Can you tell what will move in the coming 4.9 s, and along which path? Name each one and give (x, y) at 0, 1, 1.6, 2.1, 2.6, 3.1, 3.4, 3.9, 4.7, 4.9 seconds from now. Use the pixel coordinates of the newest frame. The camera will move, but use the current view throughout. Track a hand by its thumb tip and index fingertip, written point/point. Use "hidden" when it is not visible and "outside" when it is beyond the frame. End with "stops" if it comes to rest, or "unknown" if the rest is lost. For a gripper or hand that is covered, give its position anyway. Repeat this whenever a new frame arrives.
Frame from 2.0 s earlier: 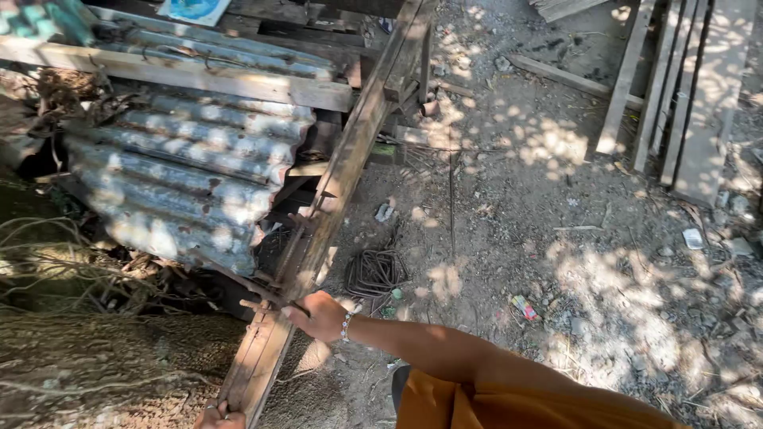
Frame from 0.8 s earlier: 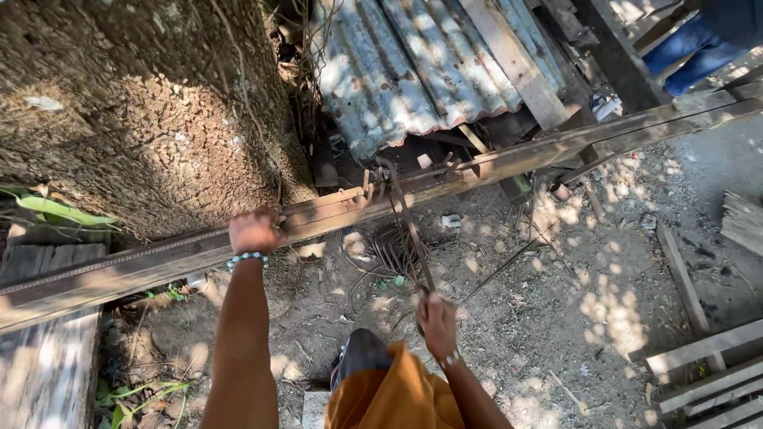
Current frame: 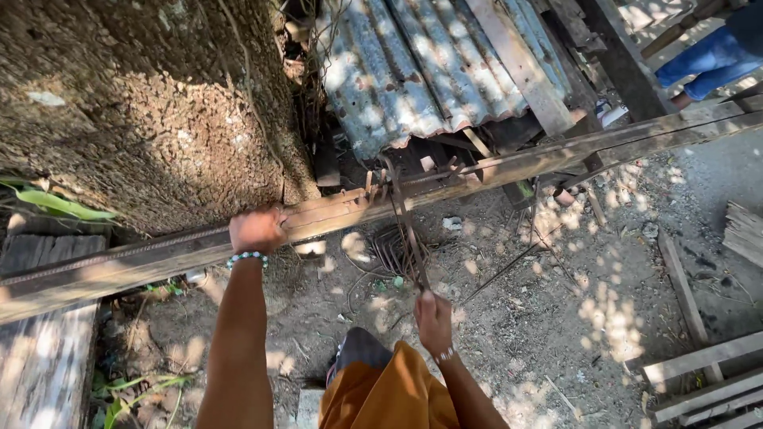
rusty metal hacksaw: (408, 226) (419, 246) (392, 189) (398, 194) (407, 221) (383, 155) (407, 218) (384, 159) (396, 184) (388, 152)
right hand: (429, 288)/(418, 314) (448, 315)/(438, 344) (414, 243)/(409, 276) (418, 249)/(417, 274) (428, 281)/(416, 311) (404, 213)/(400, 242) (429, 275)/(416, 305) (404, 223)/(398, 247) (418, 238)/(408, 270) (408, 206)/(400, 235)

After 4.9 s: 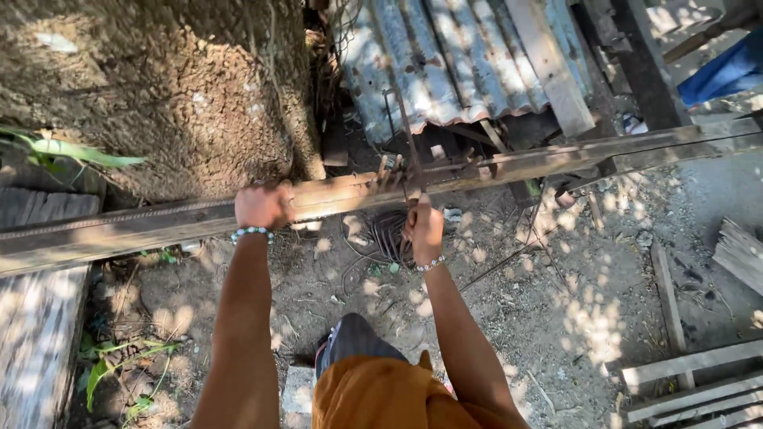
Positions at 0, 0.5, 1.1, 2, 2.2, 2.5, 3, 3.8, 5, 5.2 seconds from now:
rusty metal hacksaw: (409, 139) (428, 239) (415, 202) (413, 199) (427, 244) (407, 161) (422, 235) (414, 195) (422, 226) (415, 184)
right hand: (423, 198)/(413, 226) (447, 305)/(431, 335) (430, 262)/(413, 290) (429, 259)/(414, 289) (438, 308)/(425, 336) (423, 220)/(415, 255) (415, 298)/(421, 323) (408, 259)/(406, 279) (416, 293)/(422, 317) (405, 245)/(417, 261)

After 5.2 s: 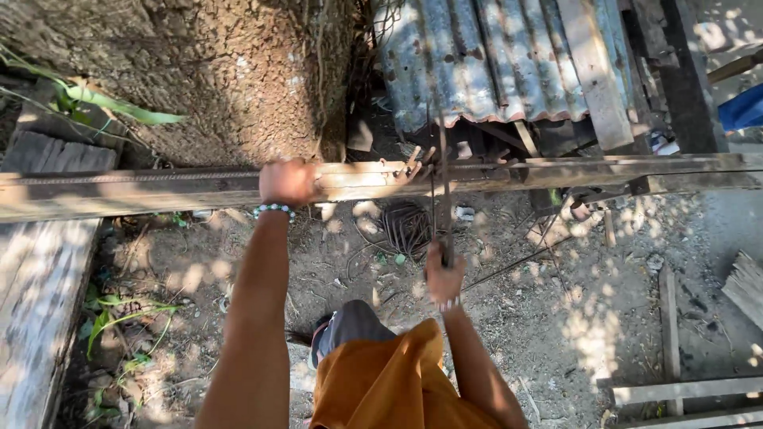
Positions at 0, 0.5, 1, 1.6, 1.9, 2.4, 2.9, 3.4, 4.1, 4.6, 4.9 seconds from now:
rusty metal hacksaw: (445, 181) (449, 215) (448, 150) (457, 240) (447, 169) (453, 245) (442, 133) (451, 237) (453, 215) (435, 134) (455, 171)
left hand: (316, 181)/(307, 175) (315, 188)/(308, 174) (319, 193)/(308, 181) (316, 188)/(308, 182) (323, 180)/(309, 177) (317, 172)/(296, 176) (325, 170)/(307, 177) (320, 168)/(307, 172) (321, 173)/(312, 178) (319, 165)/(307, 172) (308, 168)/(297, 171)
right hand: (427, 243)/(436, 260) (432, 276)/(432, 299) (437, 214)/(435, 239) (449, 306)/(453, 333) (445, 224)/(449, 247) (444, 307)/(446, 332) (424, 192)/(426, 213) (443, 304)/(448, 324) (444, 277)/(442, 300) (443, 201)/(429, 202) (442, 233)/(448, 260)

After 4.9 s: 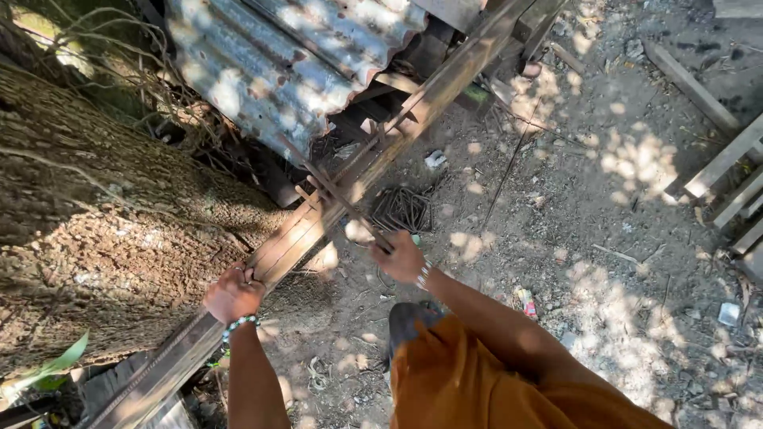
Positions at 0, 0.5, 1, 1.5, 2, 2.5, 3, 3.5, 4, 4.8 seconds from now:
rusty metal hacksaw: (336, 193) (338, 188) (360, 214) (319, 179) (329, 180) (361, 218) (328, 191) (327, 189) (363, 224) (345, 206)
right hand: (371, 246)/(391, 264) (370, 239)/(373, 246) (393, 269)/(408, 287) (353, 225)/(366, 245) (381, 224)/(385, 255) (412, 265)/(420, 296) (378, 231)/(386, 266) (378, 233)/(364, 255) (419, 269)/(423, 301) (394, 252)/(403, 285)

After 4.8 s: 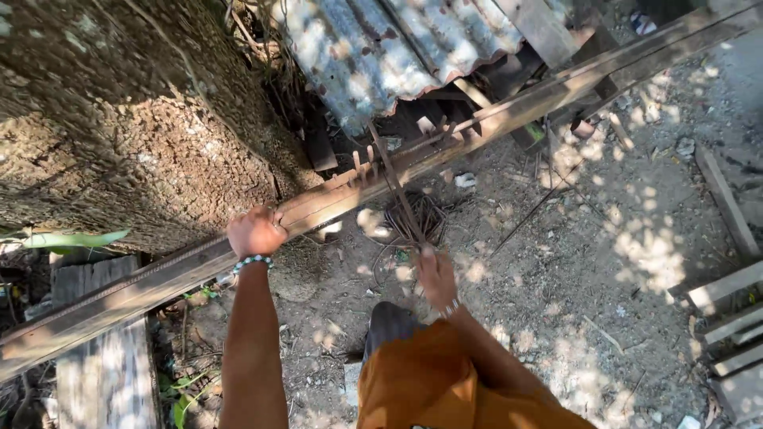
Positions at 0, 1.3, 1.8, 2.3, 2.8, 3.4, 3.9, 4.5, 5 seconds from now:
rusty metal hacksaw: (397, 186) (381, 163) (408, 216) (374, 135) (414, 221) (397, 187) (379, 153) (409, 217) (374, 138)
left hand: (281, 213)/(273, 216) (277, 230)/(274, 226) (275, 226)/(269, 228) (280, 219)/(273, 224) (275, 228)/(272, 226) (276, 234)/(272, 225) (278, 224)/(275, 222) (281, 225)/(271, 227) (281, 231)/(274, 219)
right hand: (428, 246)/(425, 280) (415, 223)/(412, 254) (449, 279)/(436, 306) (409, 191)/(402, 219) (454, 280)/(446, 311) (434, 248)/(427, 279) (417, 214)/(407, 241) (450, 279)/(442, 310) (410, 194)/(403, 226)

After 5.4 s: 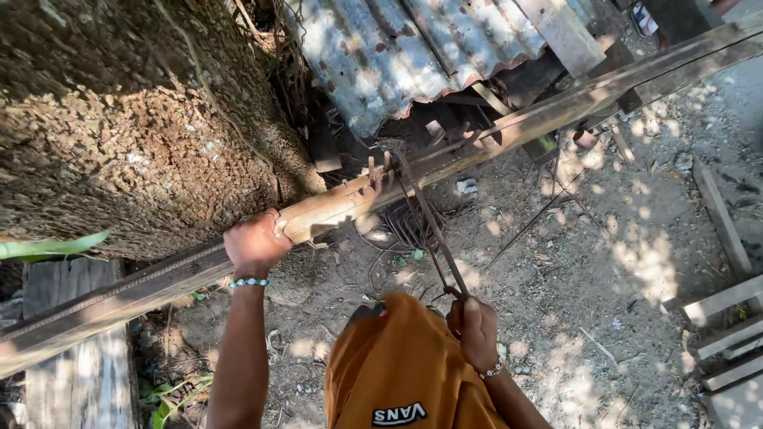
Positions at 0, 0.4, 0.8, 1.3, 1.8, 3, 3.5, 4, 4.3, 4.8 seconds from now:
rusty metal hacksaw: (430, 225) (387, 129) (429, 223) (382, 126) (433, 229) (392, 148) (420, 218) (391, 140) (419, 195) (386, 138)
right hand: (470, 296)/(457, 326) (421, 192)/(412, 224) (467, 298)/(453, 328) (414, 183)/(410, 221) (474, 303)/(466, 330) (429, 219)/(423, 255) (462, 293)/(452, 321) (427, 201)/(422, 233) (458, 264)/(448, 295) (423, 202)/(415, 233)

